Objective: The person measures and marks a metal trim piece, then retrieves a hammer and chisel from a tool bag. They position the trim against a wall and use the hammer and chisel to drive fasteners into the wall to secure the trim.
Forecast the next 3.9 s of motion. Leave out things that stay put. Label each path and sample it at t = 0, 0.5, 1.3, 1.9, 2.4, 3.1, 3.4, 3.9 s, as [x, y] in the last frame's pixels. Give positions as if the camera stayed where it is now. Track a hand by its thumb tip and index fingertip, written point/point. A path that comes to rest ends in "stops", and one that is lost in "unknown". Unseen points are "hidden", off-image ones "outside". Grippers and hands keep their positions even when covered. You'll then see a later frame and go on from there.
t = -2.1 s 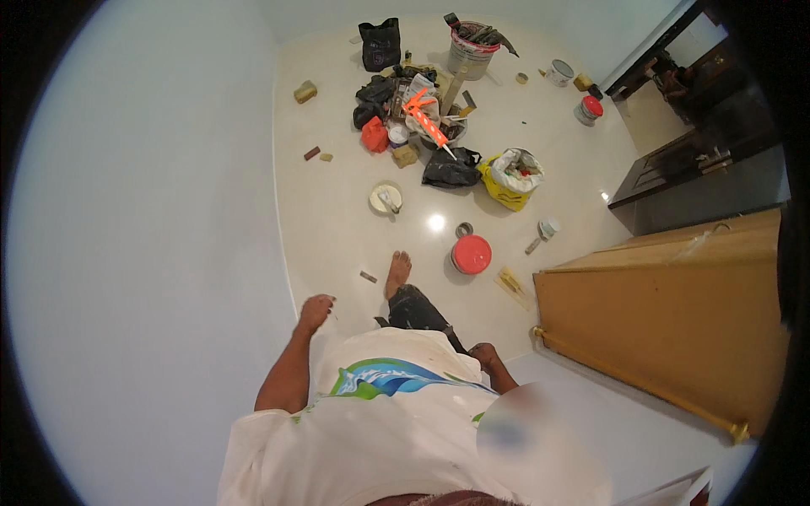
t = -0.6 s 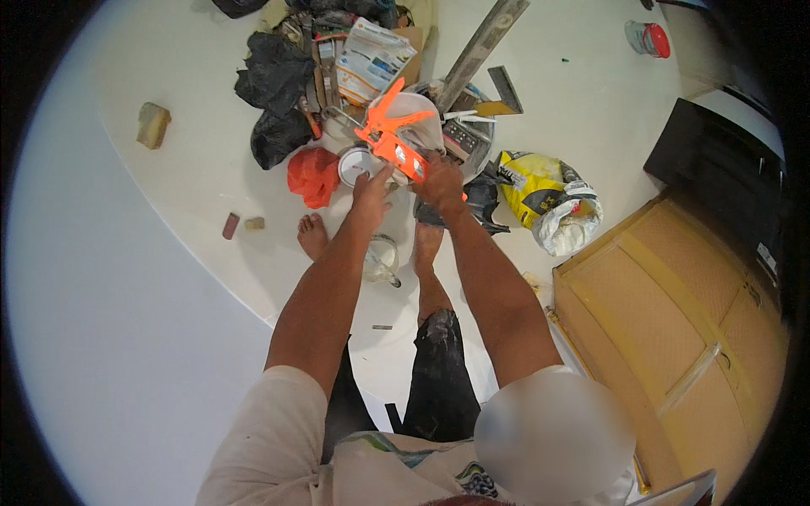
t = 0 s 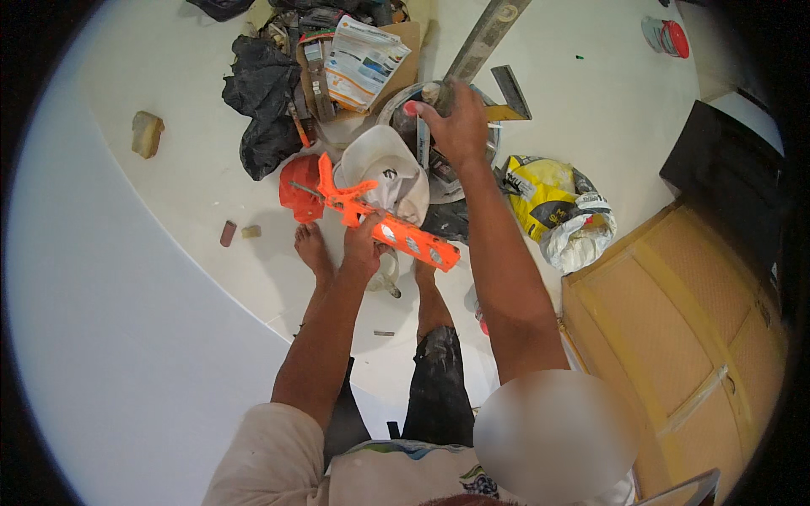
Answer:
orange caulking gun: [377, 223] [372, 227] [411, 199] [431, 178] [430, 176] [430, 176] hidden hidden
white plastic container: [383, 171] [366, 175] [370, 159] [377, 161] [375, 178] [375, 178] hidden hidden
claw hammer with orange and black handle: hidden hidden [495, 92] [613, 196] [513, 396] [388, 424] [360, 417] hidden
left hand: [381, 214]/[377, 208] [374, 214]/[365, 211] [411, 184]/[395, 177] [405, 162]/[404, 174] [394, 275]/[389, 270] [365, 299]/[367, 282] [502, 377]/[499, 366] [494, 431]/[492, 422]
right hand: [430, 104]/[449, 90] [445, 174]/[449, 152] [579, 65]/[577, 67] [635, 269]/[616, 245] [523, 388]/[513, 392] [382, 423]/[372, 427] [350, 415]/[344, 418] [400, 427]/[395, 431]

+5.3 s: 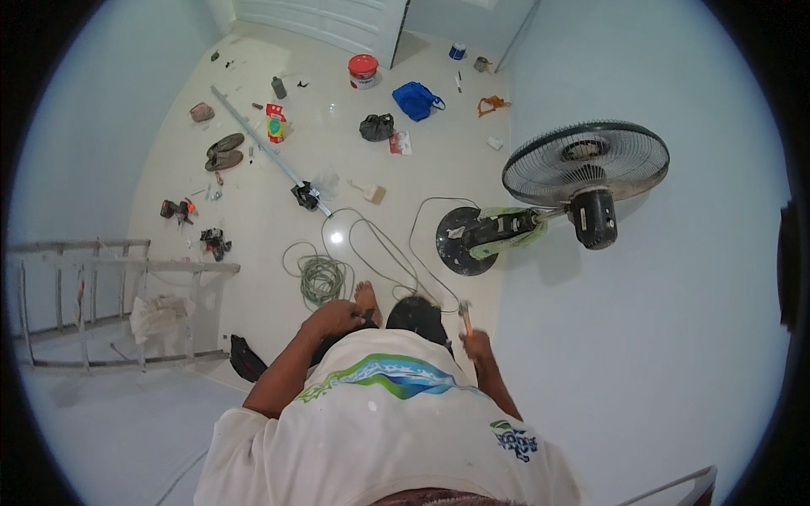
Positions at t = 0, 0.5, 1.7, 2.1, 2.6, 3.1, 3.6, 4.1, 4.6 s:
claw hammer with orange and black handle: [467, 324] [455, 137] [470, 43] [446, 51] [445, 66] [447, 60] stops
blue fabric tool bag: [415, 101] [415, 101] [415, 101] [415, 101] [421, 85] [421, 81] [423, 80] [427, 64] [423, 60]
white paint bucket with red lid: [363, 71] [363, 71] [363, 71] [363, 71] [363, 71] [363, 71] [363, 71] [358, 85] [390, 94]
left hand: [360, 322]/[357, 317] [378, 199]/[376, 199] [428, 69]/[427, 71] [416, 98]/[415, 99] [405, 80]/[405, 78] [404, 76]/[408, 75] [404, 75]/[411, 75] [349, 76]/[346, 77] [376, 90]/[377, 88]
right hand: [459, 334]/[464, 343] [447, 153]/[448, 159] [469, 60]/[476, 66] [445, 66]/[445, 64] [448, 78]/[448, 76] [433, 91]/[435, 89] [429, 76]/[428, 79] [429, 53]/[429, 54] [421, 49]/[423, 49]

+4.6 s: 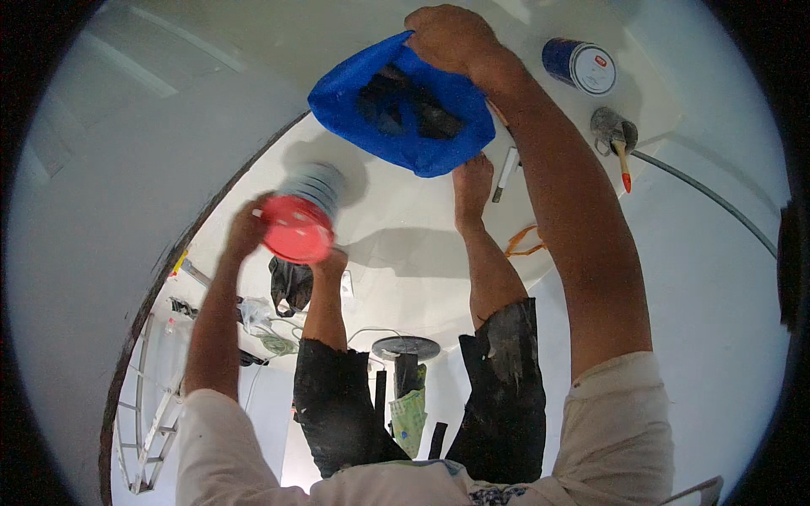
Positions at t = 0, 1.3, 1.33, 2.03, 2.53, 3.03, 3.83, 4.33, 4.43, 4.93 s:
blue fabric tool bag: [405, 106] [406, 110] [410, 115] [399, 120] [402, 116] [414, 108] [408, 124] [410, 116] [405, 116] [404, 119]
white paint bucket with red lid: [302, 216] hidden hidden hidden [427, 288] stops
left hand: [269, 219]/[273, 194] [375, 188]/[372, 190] [373, 191]/[368, 192] [355, 175]/[338, 162] [350, 176]/[328, 125] [369, 177]/[367, 143] [353, 178]/[342, 165] [356, 171]/[340, 143] [354, 171]/[337, 142] [341, 164]/[318, 139]
right hand: [414, 42]/[424, 36] [417, 107]/[409, 101] [421, 109]/[413, 102] [439, 116]/[432, 97] [443, 94]/[429, 69] [444, 119]/[448, 112] [451, 148]/[449, 145] [426, 123]/[430, 113] [419, 120]/[414, 104] [432, 118]/[402, 88]

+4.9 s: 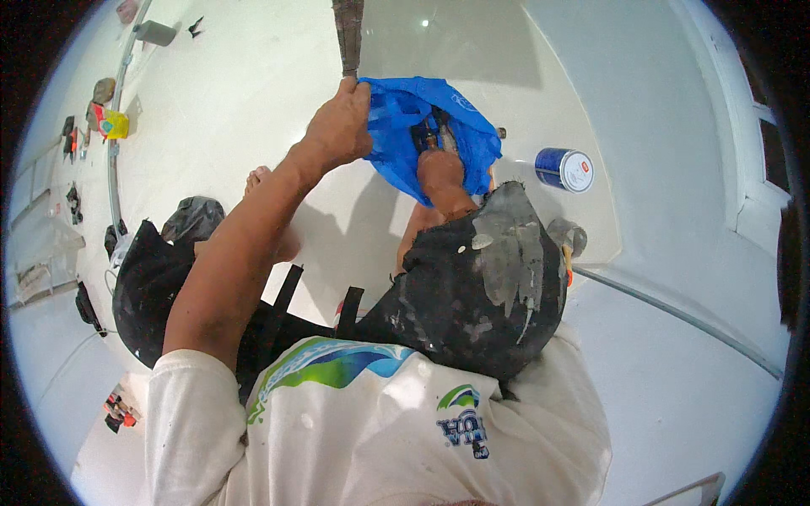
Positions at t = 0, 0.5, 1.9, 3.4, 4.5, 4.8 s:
left hand: [361, 125]/[366, 91] [354, 111]/[354, 75] [402, 186]/[414, 152] [443, 224]/[443, 207] [388, 221]/[404, 201] [374, 199]/[388, 176]
right hand: [431, 165]/[428, 127] [453, 164]/[448, 127] [448, 183]/[448, 156] [466, 155]/[465, 156] [411, 175]/[419, 168] [401, 180]/[420, 162]

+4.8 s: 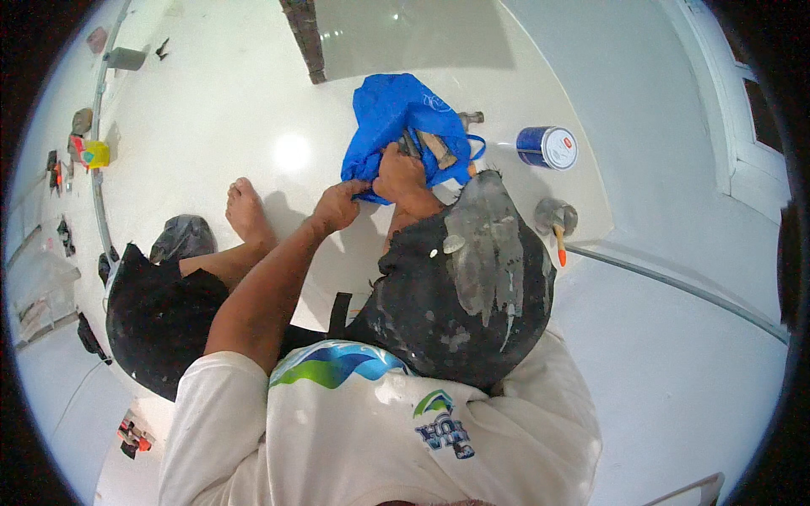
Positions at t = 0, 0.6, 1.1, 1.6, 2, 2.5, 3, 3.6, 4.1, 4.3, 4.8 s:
blue fabric tool bag: [405, 133] [404, 131] [404, 134] [404, 138] [404, 138] [404, 138] [404, 138] [399, 139] [412, 132] [422, 123] [412, 131]
narrow chisel with brown wooden handle: hidden hidden [452, 142] [453, 129] [453, 110] [523, 66] [513, 79] [495, 131] stops
left hand: [352, 203]/[363, 178] [367, 188]/[354, 141] [371, 120]/[374, 124] [382, 90]/[401, 88] [354, 120]/[351, 126] [343, 325]/[335, 326] [337, 306]/[330, 308] [358, 118]/[378, 93] [372, 106]/[423, 72] [363, 99]/[411, 64] [348, 115]/[398, 72]
right hand: [376, 180]/[394, 159] [409, 153]/[410, 150] [526, 191]/[514, 165] [510, 192]/[508, 159] [475, 153]/[485, 137] [546, 101]/[512, 85] [526, 105]/[504, 95] [489, 153]/[497, 151] [416, 142]/[417, 130] [430, 139]/[438, 132] [418, 165]/[436, 146]

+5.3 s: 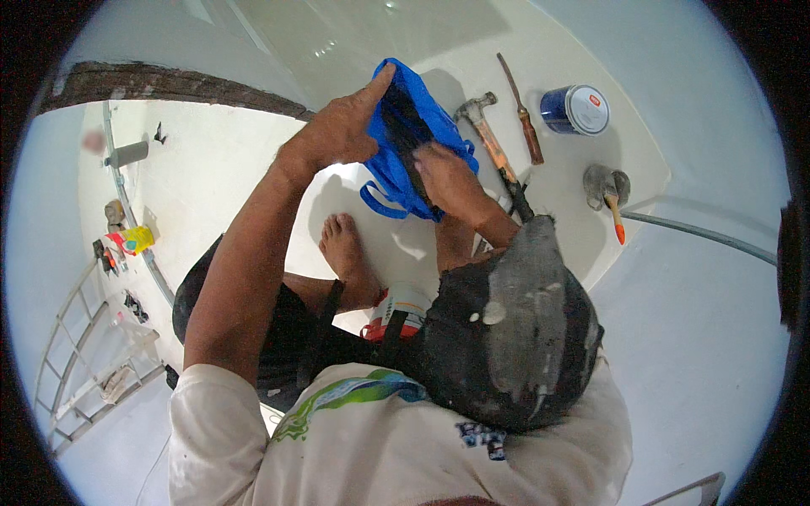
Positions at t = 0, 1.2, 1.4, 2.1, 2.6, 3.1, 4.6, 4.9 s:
blue fabric tool bag: [414, 142] [417, 146] [414, 146] [437, 140] [437, 151] [414, 158] [382, 289] [382, 289]
wide chisel with worn dark handle: hidden [548, 122] [563, 149] [565, 213] [563, 205] [567, 216] stops
left hand: [367, 139]/[396, 65] [363, 141]/[367, 72] [360, 148]/[364, 78] [364, 137]/[382, 76] [358, 143]/[401, 110] [343, 192]/[364, 163] unknown
right hand: [419, 171]/[418, 156] [599, 135]/[592, 119] [589, 168]/[590, 159] [578, 230]/[570, 226] [575, 226]/[573, 231] [522, 142]/[530, 135] unknown

